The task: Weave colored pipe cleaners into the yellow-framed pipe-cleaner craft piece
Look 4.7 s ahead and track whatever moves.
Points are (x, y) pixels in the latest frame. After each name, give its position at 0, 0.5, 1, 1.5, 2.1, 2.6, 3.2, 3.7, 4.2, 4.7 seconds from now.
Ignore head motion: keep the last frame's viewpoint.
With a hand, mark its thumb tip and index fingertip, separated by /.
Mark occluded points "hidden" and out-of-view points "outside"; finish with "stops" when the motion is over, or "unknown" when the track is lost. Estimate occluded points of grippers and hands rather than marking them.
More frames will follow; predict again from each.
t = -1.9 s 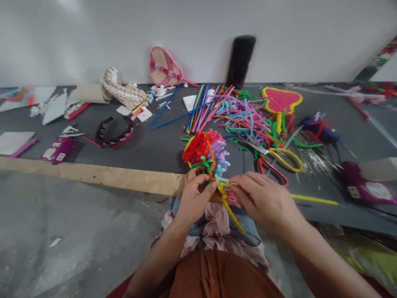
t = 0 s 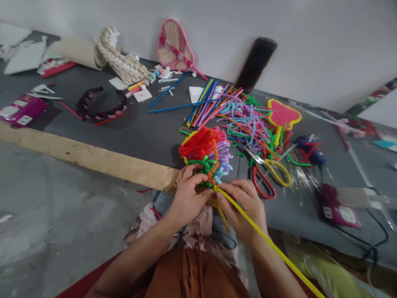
long yellow pipe cleaner: (265, 238) (272, 238) (286, 238) (295, 227) (296, 206) (294, 239) (277, 218) (255, 215) (244, 217) (208, 186)
left hand: (209, 190)/(211, 185) (212, 184)/(212, 186) (213, 184)/(212, 184) (212, 183)/(211, 184) (212, 183)/(211, 183) (209, 182)/(212, 180) stops
right hand: (222, 192)/(217, 186) (224, 192)/(219, 192) (223, 191)/(220, 189) (221, 190)/(220, 187) (220, 187)/(218, 188) (239, 196)/(243, 190) (297, 192)/(292, 178) (257, 185)/(241, 180) (231, 181)/(224, 181) (215, 189)/(210, 188)

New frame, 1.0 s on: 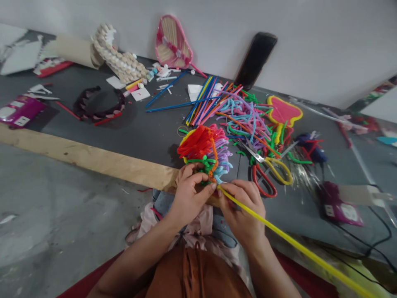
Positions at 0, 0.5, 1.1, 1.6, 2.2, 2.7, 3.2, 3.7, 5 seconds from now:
long yellow pipe cleaner: (287, 238) (296, 226) (297, 205) (295, 238) (278, 217) (256, 214) (245, 216) (207, 186) (237, 241)
right hand: (223, 190)/(220, 188) (220, 189)/(220, 186) (220, 186)/(218, 187) (239, 196)/(243, 189) (298, 190)/(293, 177) (257, 183)/(241, 179) (231, 180)/(224, 180) (214, 189)/(209, 187) (218, 204)/(204, 197)

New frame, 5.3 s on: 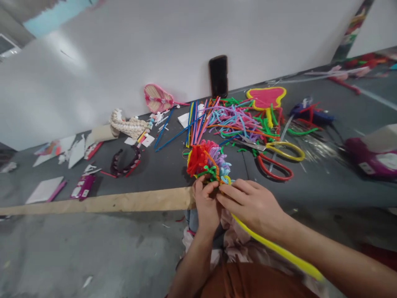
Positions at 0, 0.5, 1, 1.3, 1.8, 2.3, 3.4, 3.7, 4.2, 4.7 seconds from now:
multicolored woven pipe-cleaner craft piece: (208, 164) (210, 167) (209, 165) (210, 164) (212, 166) (213, 167) (215, 166) (215, 166) (217, 166) (221, 166)
long yellow pipe cleaner: (270, 245) (237, 245) (291, 238) (254, 249) (245, 236) (300, 193) (301, 235) (278, 176) (293, 180) (295, 171)
left hand: (218, 189)/(220, 184) (219, 186)/(221, 183) (218, 187)/(220, 183) (218, 186)/(221, 182) (219, 187)/(224, 184) (223, 183)/(226, 185) (221, 192)/(231, 186) (228, 196)/(229, 189) (238, 200)/(233, 189) (242, 196)/(236, 191)
right hand: (225, 198)/(220, 198) (238, 210)/(229, 209) (244, 212)/(232, 207) (249, 217)/(236, 212) (252, 209)/(238, 212) (253, 203)/(242, 206) (241, 217)/(230, 222) (253, 191)/(245, 190) (264, 195)/(257, 198) (276, 182)/(271, 181)

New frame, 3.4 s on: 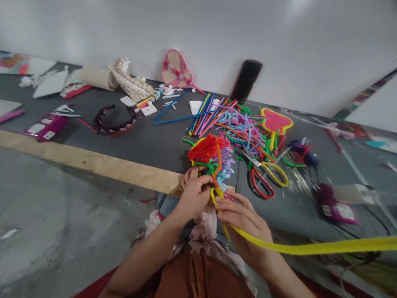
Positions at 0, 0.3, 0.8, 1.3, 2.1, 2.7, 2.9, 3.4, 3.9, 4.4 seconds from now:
multicolored woven pipe-cleaner craft piece: (212, 162) (212, 163) (214, 163) (217, 165) (217, 165) (220, 165) stops
long yellow pipe cleaner: (279, 248) (277, 192) (290, 200) (287, 193) (272, 185) (260, 195) (247, 191) (252, 200) (250, 208) (243, 190)
left hand: (208, 188)/(219, 186) (213, 194)/(217, 188) (223, 201)/(221, 190) (226, 198)/(223, 193) (228, 196)/(224, 192) (231, 194)/(224, 190) (233, 196)/(226, 190) (232, 196)/(227, 189) (230, 196)/(225, 190) (228, 195)/(226, 190)
right hand: (225, 217)/(216, 218) (246, 197)/(239, 194) (256, 204)/(250, 204) (266, 196)/(261, 194) (261, 185)/(258, 184) (265, 207)/(257, 206) (257, 194)/(248, 191) (252, 180)/(248, 183) (240, 187)/(238, 192) (237, 191)/(227, 191)

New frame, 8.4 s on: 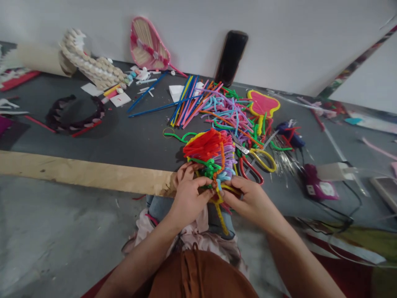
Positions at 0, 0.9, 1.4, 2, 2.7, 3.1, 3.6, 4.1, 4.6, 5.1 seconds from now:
multicolored woven pipe-cleaner craft piece: (212, 161) (209, 157) (206, 156) (202, 156) (203, 156) (204, 157) (204, 157) (205, 158) (208, 158) (205, 156)
long yellow pipe cleaner: (233, 189) (240, 162) (237, 156) (272, 208) (260, 235) (253, 216) (253, 205) (248, 192) (248, 192) (237, 207)
right hand: (223, 191)/(228, 199) (223, 191)/(215, 194) (221, 187)/(217, 192) (294, 181)/(291, 170) (246, 189)/(231, 183) (218, 179)/(218, 184) (218, 177)/(217, 176) (214, 181)/(212, 174) (212, 186)/(212, 181) (213, 198)/(218, 182)

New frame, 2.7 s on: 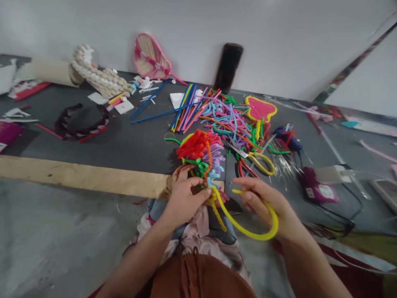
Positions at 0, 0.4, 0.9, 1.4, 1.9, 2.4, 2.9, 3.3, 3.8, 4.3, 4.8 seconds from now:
long yellow pipe cleaner: (258, 237) (252, 218) (251, 207) (245, 195) (246, 194) (236, 209) (229, 223) (219, 208) (167, 191) (155, 193) (156, 201)
left hand: (208, 189)/(209, 186) (208, 189)/(209, 186) (206, 191)/(209, 187) (205, 188)/(208, 186) (206, 190)/(210, 188) (206, 187)/(210, 186) (203, 186)/(209, 188) (187, 191)/(192, 193) (123, 199)/(125, 199) (99, 202)/(102, 203) (122, 200)/(124, 188)
right hand: (244, 192)/(230, 186) (217, 182)/(218, 187) (216, 180)/(217, 180) (213, 184)/(211, 177) (211, 189)/(211, 184) (212, 200)/(217, 185) (210, 192)/(208, 187) (214, 190)/(212, 186) (215, 188)/(211, 183) stops

